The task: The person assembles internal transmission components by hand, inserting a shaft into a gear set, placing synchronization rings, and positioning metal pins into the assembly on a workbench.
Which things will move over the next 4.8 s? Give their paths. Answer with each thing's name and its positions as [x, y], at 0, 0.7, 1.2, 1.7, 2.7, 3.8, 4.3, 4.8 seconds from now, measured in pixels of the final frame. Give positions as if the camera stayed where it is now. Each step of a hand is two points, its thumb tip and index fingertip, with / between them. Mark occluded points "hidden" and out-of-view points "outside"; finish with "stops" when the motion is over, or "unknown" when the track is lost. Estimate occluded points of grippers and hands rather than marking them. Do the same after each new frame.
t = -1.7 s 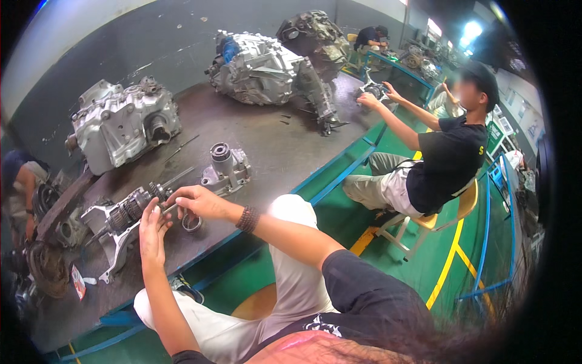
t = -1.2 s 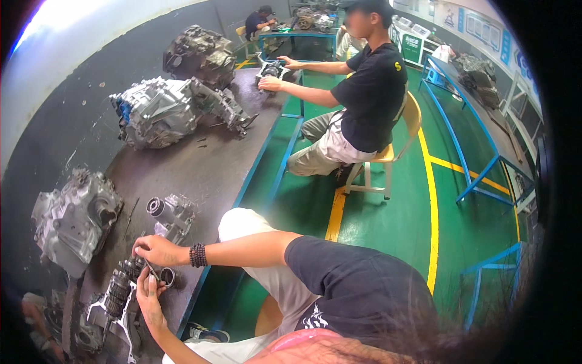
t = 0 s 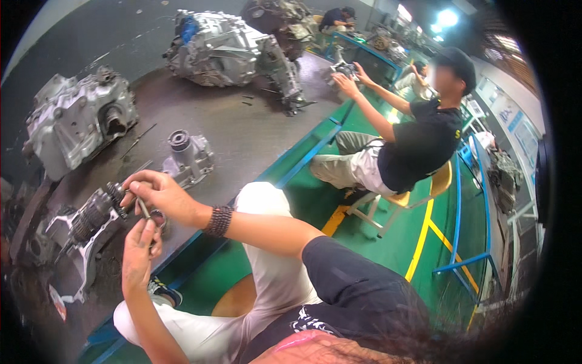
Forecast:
thin metal pin: [144, 209] [144, 207] [133, 217] [136, 207] [134, 216] [129, 207] [135, 185] [138, 194]
left hand: [150, 219]/[159, 223] [153, 213]/[161, 215] [135, 204]/[145, 200] [116, 206]/[127, 202] [113, 205]/[124, 203] [128, 214]/[131, 216] [136, 198]/[137, 203] [140, 216]/[135, 202]
right hand: [132, 181]/[126, 185] [136, 190]/[129, 193] [142, 210]/[128, 200] [143, 195]/[137, 192] [140, 338]/[141, 284] [129, 191]/[127, 195] [134, 165]/[134, 172] [136, 183]/[136, 184]

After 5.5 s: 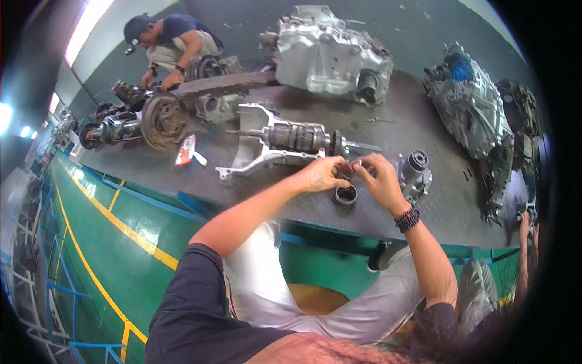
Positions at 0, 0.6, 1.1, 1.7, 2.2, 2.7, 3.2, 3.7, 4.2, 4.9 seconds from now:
small ribbed metal gear: [340, 171] [339, 186] [341, 186] [341, 188] [341, 192] stops
left hand: [348, 185]/[348, 167] [342, 195]/[350, 183] [341, 193]/[348, 184] [342, 192]/[348, 183] [341, 201]/[349, 176] [339, 206]/[353, 179] [339, 206]/[350, 178] [342, 202]/[351, 177] [341, 193]/[345, 188] [337, 185]/[339, 179]
right hand: [357, 166]/[359, 162] [360, 158]/[365, 157] [361, 157]/[366, 154] [360, 157]/[365, 157] [364, 155]/[367, 156] [364, 155]/[369, 154] [364, 155]/[368, 155] [365, 155]/[369, 155] [361, 157]/[368, 155] [355, 162]/[359, 157]

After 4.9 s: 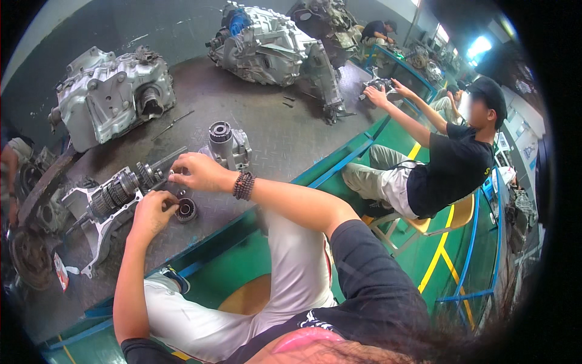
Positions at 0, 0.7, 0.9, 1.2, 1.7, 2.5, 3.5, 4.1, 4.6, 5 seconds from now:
thin metal pin: [170, 179] [168, 191] hidden hidden hidden hidden [163, 173] [161, 182] [163, 170] [169, 169]
left hand: [176, 207]/[175, 201] [181, 210]/[176, 200] [182, 211]/[176, 200] [182, 213]/[177, 203] [183, 214]/[175, 206] [189, 213]/[179, 203] [153, 168]/[156, 164] [149, 166]/[147, 158] [160, 170]/[156, 160] [158, 178]/[158, 168]
right hand: [172, 178]/[174, 170] [174, 193]/[169, 188] [175, 194]/[171, 189] [174, 198]/[170, 192] [175, 200]/[169, 192] [180, 197]/[172, 188] [174, 169]/[176, 172] [165, 198]/[166, 204] [172, 170]/[172, 183] [177, 150]/[176, 168]

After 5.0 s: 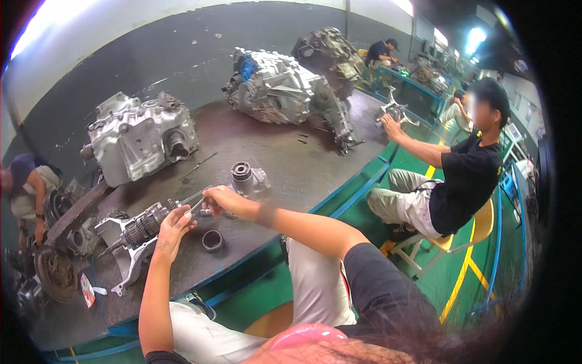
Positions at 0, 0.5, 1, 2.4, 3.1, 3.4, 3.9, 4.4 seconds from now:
thin metal pin: [196, 205] [198, 204] [184, 204] [211, 220] [214, 223] stops
left hand: [187, 213]/[187, 204] [194, 221]/[191, 212] [175, 204]/[179, 201] [216, 239]/[209, 225] [211, 246]/[210, 233] [209, 246]/[208, 234] [203, 240]/[204, 225] [208, 235]/[206, 219]
right hand: [203, 188]/[203, 204] [199, 184]/[202, 201] [194, 191]/[192, 208] [207, 210]/[216, 211] unknown

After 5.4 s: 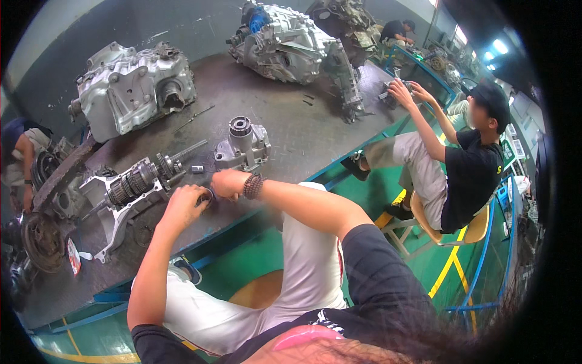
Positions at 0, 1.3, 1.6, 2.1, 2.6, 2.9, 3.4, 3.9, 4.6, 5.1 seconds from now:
thin metal pin: hidden hidden hidden hidden hidden hidden hidden hidden [194, 176] [201, 190]
small ribbed metal gear: hidden hidden hidden hidden hidden hidden hidden hidden [183, 173] [190, 185]
left hand: [205, 202]/[204, 192] [200, 192]/[198, 185] [198, 193]/[199, 176] [199, 193]/[200, 175] [205, 195]/[202, 186] [205, 193]/[200, 186] [205, 194]/[198, 183] [204, 189]/[198, 173] [185, 174]/[185, 167] [194, 192]/[189, 178]
right hand: [220, 189]/[226, 193] [210, 190]/[223, 192] [211, 192]/[223, 191] [212, 192]/[222, 188] [214, 190]/[220, 184] [214, 188]/[221, 183] [215, 187]/[221, 182] [208, 177]/[211, 174] [200, 175]/[191, 169] [203, 186]/[210, 192]

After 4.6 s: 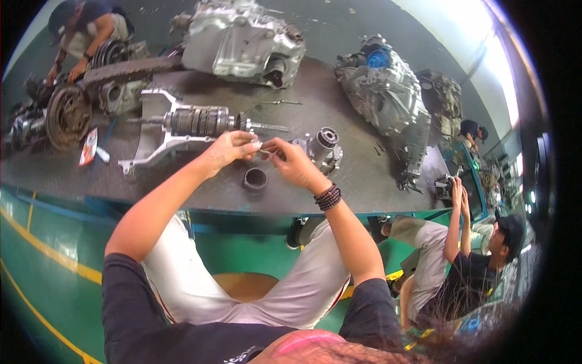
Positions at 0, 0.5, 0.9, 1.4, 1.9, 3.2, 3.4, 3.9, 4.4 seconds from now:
thin metal pin: [264, 151] [262, 166] [264, 164] [255, 166] [272, 155] [268, 150] [266, 152] [269, 153] [272, 155]
small ribbed metal gear: [255, 142] [256, 156] hidden hidden hidden hidden hidden hidden hidden
left hand: [259, 144]/[257, 138] [257, 165]/[258, 150] [261, 180]/[266, 157] [266, 152]/[257, 128] [257, 140]/[252, 109] [235, 133]/[239, 112] [235, 135]/[240, 108] [233, 134]/[238, 107] [232, 136]/[233, 111]
right hand: [270, 154]/[266, 143] [267, 164]/[268, 173] [267, 155]/[267, 157] [269, 145]/[261, 140] [274, 133]/[266, 135] [273, 139]/[264, 147] [271, 138]/[262, 143] [273, 137]/[263, 148] [273, 139]/[266, 150]

